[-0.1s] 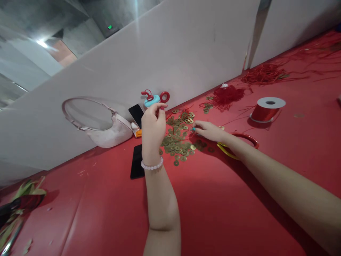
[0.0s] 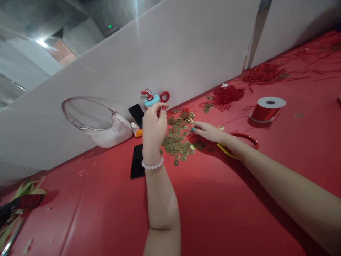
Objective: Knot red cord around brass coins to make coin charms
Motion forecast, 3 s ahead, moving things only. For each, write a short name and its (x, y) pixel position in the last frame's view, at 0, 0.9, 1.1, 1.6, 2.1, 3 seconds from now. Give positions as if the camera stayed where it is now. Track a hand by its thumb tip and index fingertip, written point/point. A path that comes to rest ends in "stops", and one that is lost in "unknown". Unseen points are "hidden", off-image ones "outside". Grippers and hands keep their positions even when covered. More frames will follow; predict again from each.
red cord strand: (178, 122) (171, 113) (172, 112) (176, 114) (178, 114) (180, 109)
left hand: (163, 110)/(169, 108) (132, 113)/(127, 99) (127, 111)/(122, 101) (109, 114)/(116, 112) (119, 116)/(110, 110) (126, 122)/(106, 106)
right hand: (194, 130)/(193, 132) (213, 112)/(212, 113) (218, 112)/(215, 112) (223, 110)/(224, 110) (234, 108)/(232, 109) (242, 99)/(242, 99)

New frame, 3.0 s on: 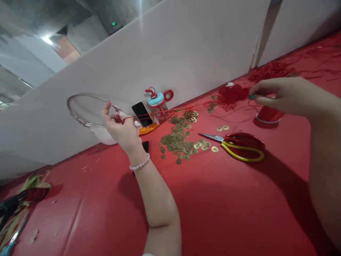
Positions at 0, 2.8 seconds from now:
red cord strand: (185, 107) (211, 153)
left hand: (130, 119)/(112, 102) (196, 160)/(199, 151)

